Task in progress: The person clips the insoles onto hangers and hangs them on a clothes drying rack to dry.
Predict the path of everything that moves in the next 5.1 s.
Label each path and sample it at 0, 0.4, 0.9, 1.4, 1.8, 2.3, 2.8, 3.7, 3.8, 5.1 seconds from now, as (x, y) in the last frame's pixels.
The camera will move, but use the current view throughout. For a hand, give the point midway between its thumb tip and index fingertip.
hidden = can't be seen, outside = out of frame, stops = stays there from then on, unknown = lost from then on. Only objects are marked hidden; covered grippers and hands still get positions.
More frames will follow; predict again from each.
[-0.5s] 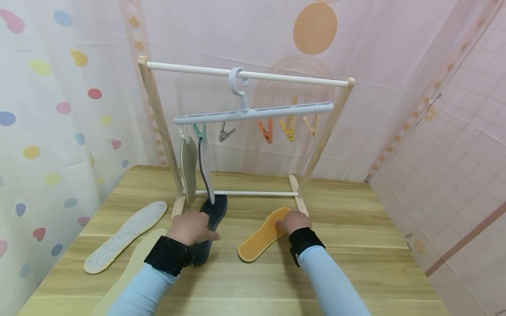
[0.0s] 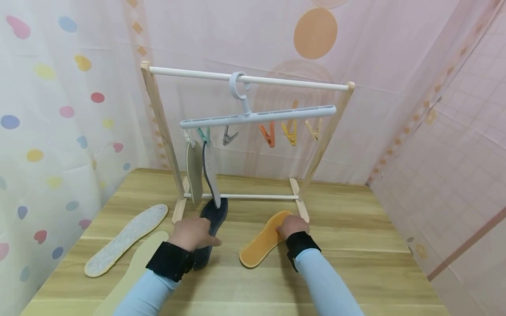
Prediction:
orange insole: (266, 240) (274, 243) (275, 243) (276, 244) (277, 244) (272, 243) (271, 242) (266, 230) (265, 228) (256, 214)
left hand: (203, 237) (208, 240) (209, 241) (208, 241) (208, 241) (206, 238) (209, 239) (209, 239) (209, 238) (203, 216)
right hand: (269, 229) (271, 229) (272, 227) (272, 223) (272, 225) (267, 222) (266, 219) (262, 208) (262, 206) (253, 197)

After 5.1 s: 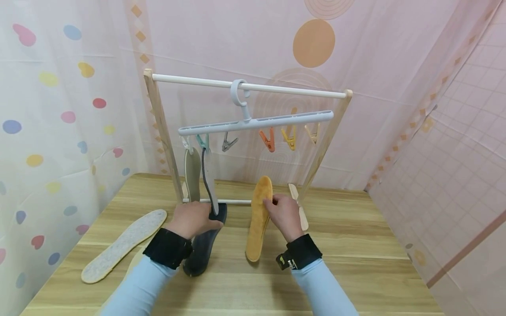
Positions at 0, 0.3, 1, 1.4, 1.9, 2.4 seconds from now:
orange insole: (259, 219) (257, 218) (255, 214) (254, 211) (252, 207) (251, 205)
left hand: (204, 223) (203, 216) (203, 190) (209, 174) (213, 160) (219, 152)
right hand: (253, 202) (252, 202) (248, 199) (247, 197) (245, 196) (243, 193)

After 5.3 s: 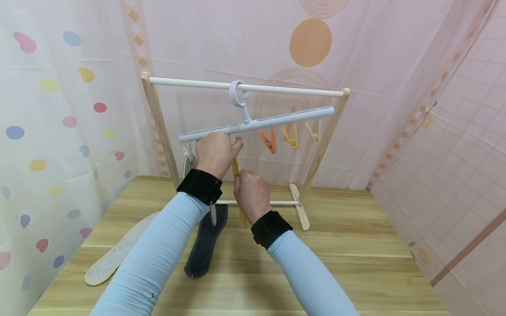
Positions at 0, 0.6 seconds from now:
orange insole: (238, 188) (225, 184)

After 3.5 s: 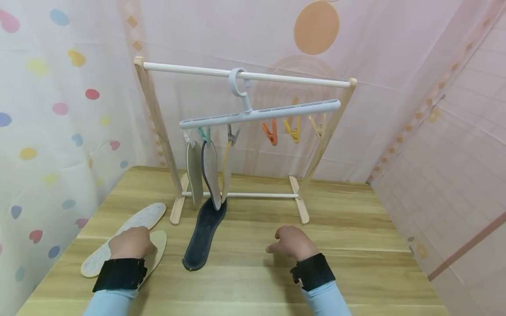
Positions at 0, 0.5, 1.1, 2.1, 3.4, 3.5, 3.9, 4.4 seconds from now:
pale beige insole: (150, 257) (121, 248) (123, 249) (105, 249) (162, 226) (171, 224) (187, 218) (191, 207)
left hand: (141, 246) (145, 246) (147, 245) (153, 233) (193, 206) (196, 205) (212, 200) (217, 191)
right hand: (260, 243) (261, 247) (261, 248) (261, 247) (264, 236) (265, 235) (270, 222) (269, 203)

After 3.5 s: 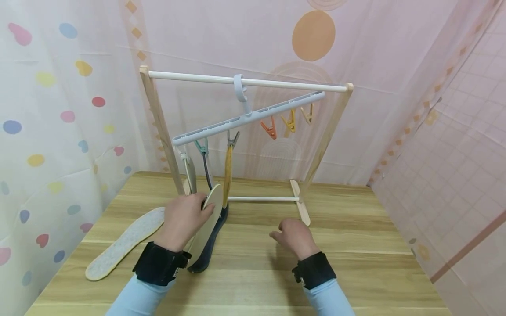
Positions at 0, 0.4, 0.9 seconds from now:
pale beige insole: (206, 226) (217, 220) (218, 211)
left hand: (197, 208) (212, 202) (217, 193)
right hand: (264, 233) (268, 221) (266, 202)

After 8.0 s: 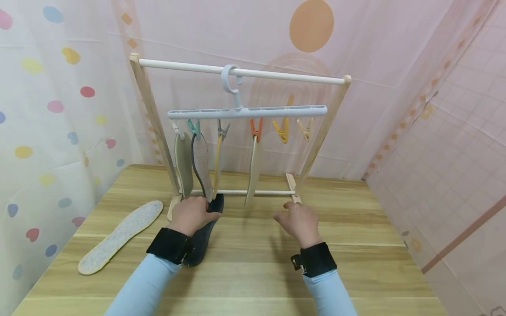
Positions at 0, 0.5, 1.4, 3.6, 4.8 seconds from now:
white speckled insole: (121, 236) (121, 236) (143, 214) (135, 236) (148, 217)
left hand: (201, 216) (170, 221) (133, 213) (127, 216) (146, 200)
right hand: (267, 210) (264, 223) (265, 233) stops

